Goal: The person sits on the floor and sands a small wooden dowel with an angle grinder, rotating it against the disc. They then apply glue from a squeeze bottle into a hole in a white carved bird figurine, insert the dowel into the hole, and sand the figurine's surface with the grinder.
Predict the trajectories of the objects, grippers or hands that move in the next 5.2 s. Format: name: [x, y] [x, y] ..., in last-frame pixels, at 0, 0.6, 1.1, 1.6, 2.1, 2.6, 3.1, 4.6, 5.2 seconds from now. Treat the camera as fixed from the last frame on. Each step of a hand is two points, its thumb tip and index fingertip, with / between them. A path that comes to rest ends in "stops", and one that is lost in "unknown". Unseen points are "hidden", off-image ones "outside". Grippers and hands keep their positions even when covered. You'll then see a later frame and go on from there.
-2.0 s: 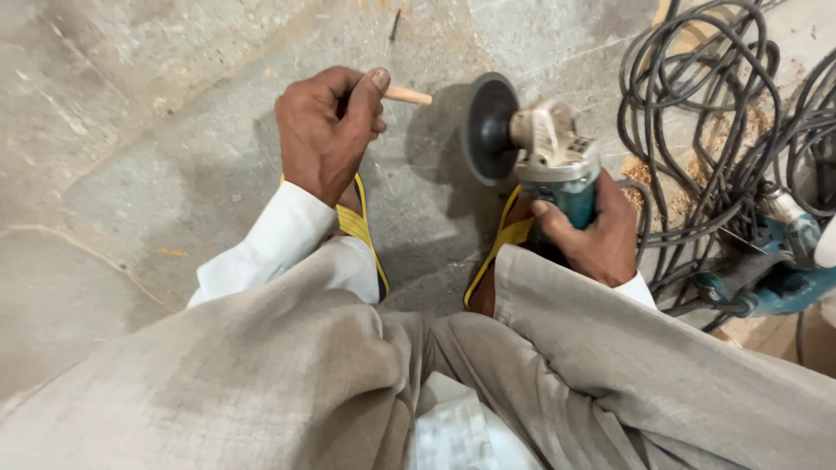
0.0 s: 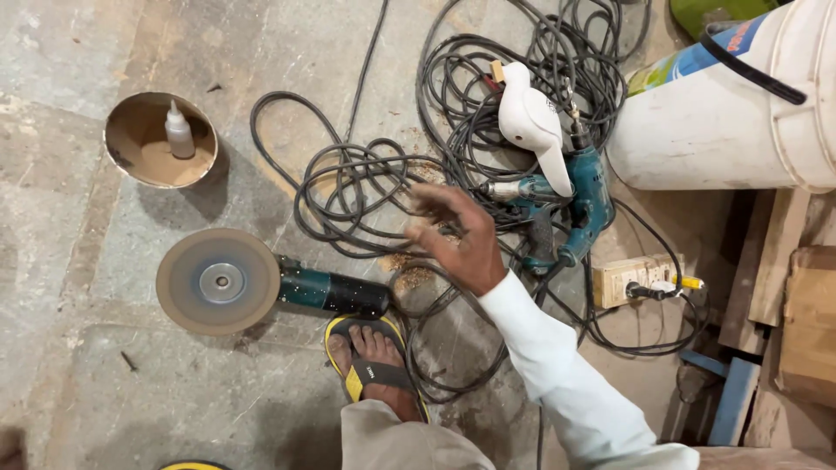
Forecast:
small wooden dowel: hidden [426, 229] hidden hidden hidden [122, 345] [72, 447] [132, 414] [95, 459]
white carved bird figurine: [532, 120] [532, 120] [533, 103] [525, 109] [35, 434] outside outside [89, 448] [99, 440]
right hand: [395, 247]/[402, 202] [419, 229]/[413, 218] [515, 111]/[570, 77] [523, 96]/[536, 93] [86, 346]/[135, 355] [110, 357]/[124, 348] [94, 450]/[78, 430] [134, 467]/[38, 414] outside/[73, 455]

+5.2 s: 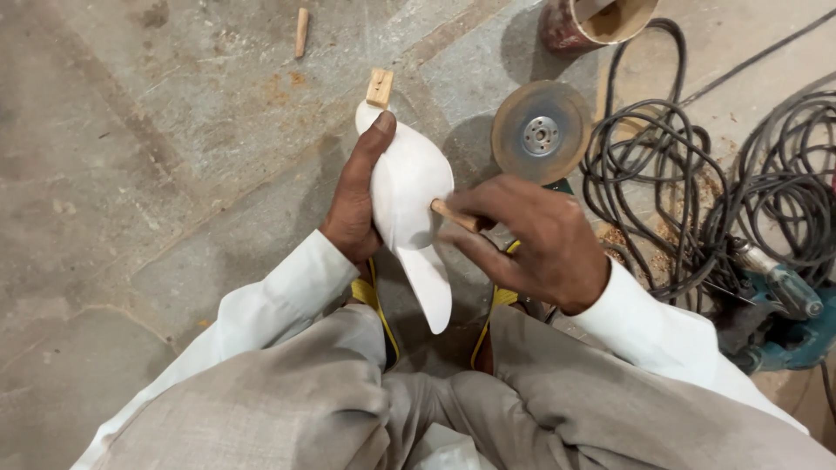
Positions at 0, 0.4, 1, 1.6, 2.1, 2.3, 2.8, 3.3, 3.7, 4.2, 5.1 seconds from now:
teal angle grinder with sanding disc: [554, 179] [554, 179] [554, 179] [554, 179] [554, 179] [554, 179] [554, 179] [567, 204] [562, 185] [531, 184] [590, 232]
small wooden dowel: [456, 215] [532, 221] [511, 191] hidden hidden hidden [595, 216] [436, 174] [404, 173] [409, 179] [434, 180]
white carved bird figurine: [411, 193] [391, 170] [387, 194] [576, 187] [826, 246] [818, 255] [781, 229] stops
left hand: [380, 120]/[421, 138] [367, 108]/[394, 122] [331, 102]/[418, 138] [605, 172]/[604, 134] [417, 166]/[427, 146] [418, 176]/[426, 152] [533, 252]/[551, 199] [424, 195]/[428, 170] [387, 192]/[389, 167] [392, 189]/[394, 169] [422, 185]/[423, 168]
right hand: [448, 240]/[455, 199] [537, 248]/[550, 246] [508, 209]/[491, 153] [616, 231]/[647, 167] outside/[833, 264] outside/[821, 288] [621, 201]/[596, 203] [572, 231]/[599, 203] [552, 226]/[574, 187] [556, 186]/[516, 194] [597, 261]/[571, 247]

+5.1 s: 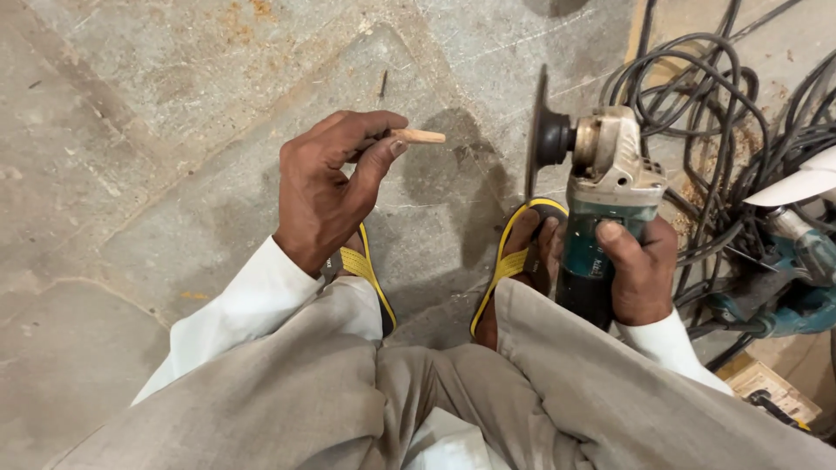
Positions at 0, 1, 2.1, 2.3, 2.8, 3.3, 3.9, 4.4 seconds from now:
teal angle grinder with sanding disc: [610, 189] [553, 188] [561, 191] [554, 192] [553, 192] [563, 193] [560, 197] [558, 199]
right hand: [618, 227]/[586, 208] [525, 224]/[571, 181] [533, 221]/[578, 179] [524, 226]/[567, 174] [524, 223]/[566, 174] [533, 224]/[577, 182] [529, 228]/[575, 180] [526, 231]/[573, 184]

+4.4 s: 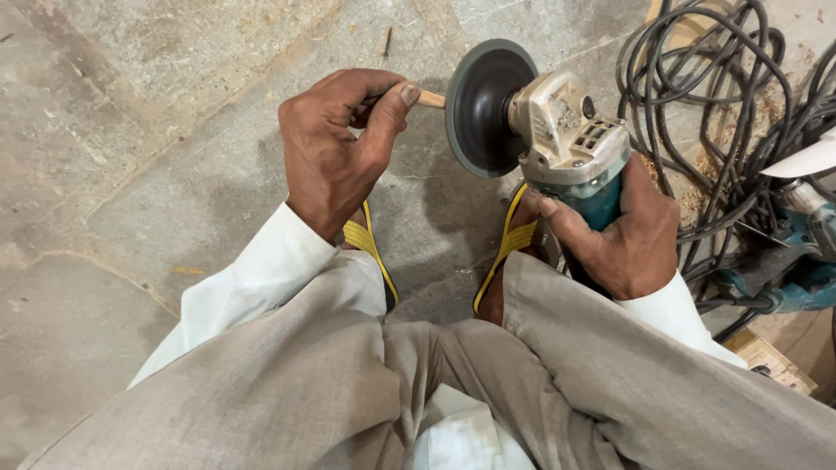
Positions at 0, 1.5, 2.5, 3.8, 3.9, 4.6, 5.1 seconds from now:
small wooden dowel: [427, 98] [426, 96] [418, 96] [413, 91] [409, 91] [420, 89] [418, 94]
left hand: [407, 90]/[408, 87] [410, 86]/[411, 87] [406, 82]/[409, 88] [402, 76]/[401, 90] [394, 78]/[394, 86] [396, 85]/[401, 71] [406, 90]/[411, 79]

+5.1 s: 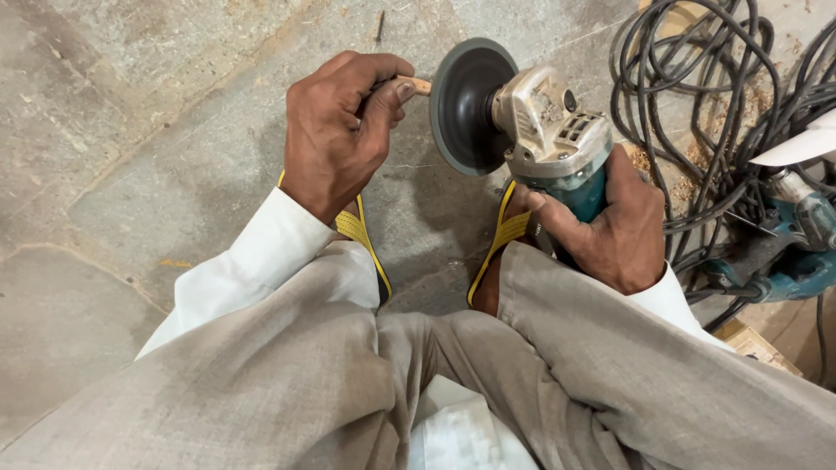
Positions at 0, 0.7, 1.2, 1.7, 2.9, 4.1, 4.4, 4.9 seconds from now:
left hand: [405, 80]/[409, 70] [412, 78]/[411, 77] [411, 75]/[410, 75] [413, 74]/[412, 78] [418, 70]/[411, 87] [413, 77]/[413, 81] [414, 74]/[414, 83] [419, 68]/[406, 93]

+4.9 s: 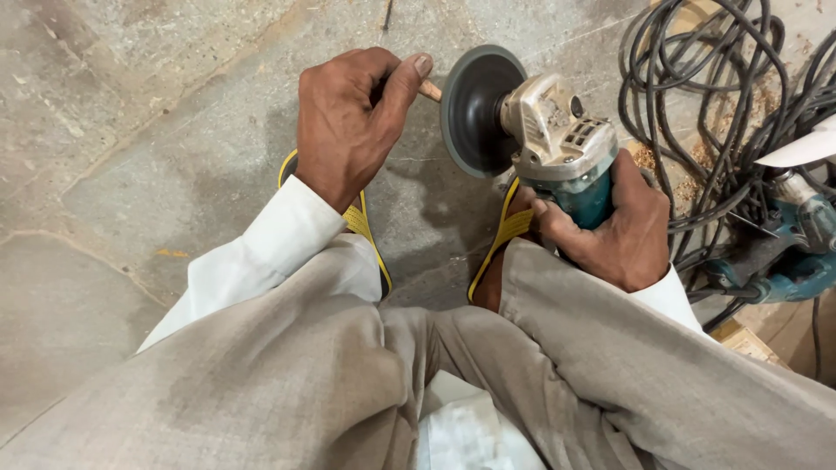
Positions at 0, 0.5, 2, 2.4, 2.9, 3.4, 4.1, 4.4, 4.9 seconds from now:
teal angle grinder with sanding disc: [567, 168] [564, 169] [594, 172] [567, 166] [564, 168] [559, 167] [566, 177] [552, 177] [569, 120]
small wooden dowel: [428, 89] [426, 90] [432, 81] [434, 90] [433, 89] [431, 90] [434, 98] [424, 96] [398, 76]
left hand: [424, 58]/[410, 85] [421, 57]/[402, 92] [409, 74]/[415, 62] [422, 82]/[428, 77] [418, 74]/[423, 76] [422, 73]/[421, 78] [423, 73]/[418, 87] [422, 71]/[413, 88] [365, 45]/[379, 86]
right hand: [540, 201]/[581, 146] [538, 202]/[578, 147] [584, 199]/[599, 160] [543, 199]/[587, 148] [540, 203]/[582, 150] [536, 203]/[577, 148] [538, 210]/[576, 157] [531, 211]/[574, 157] [581, 140]/[552, 144]

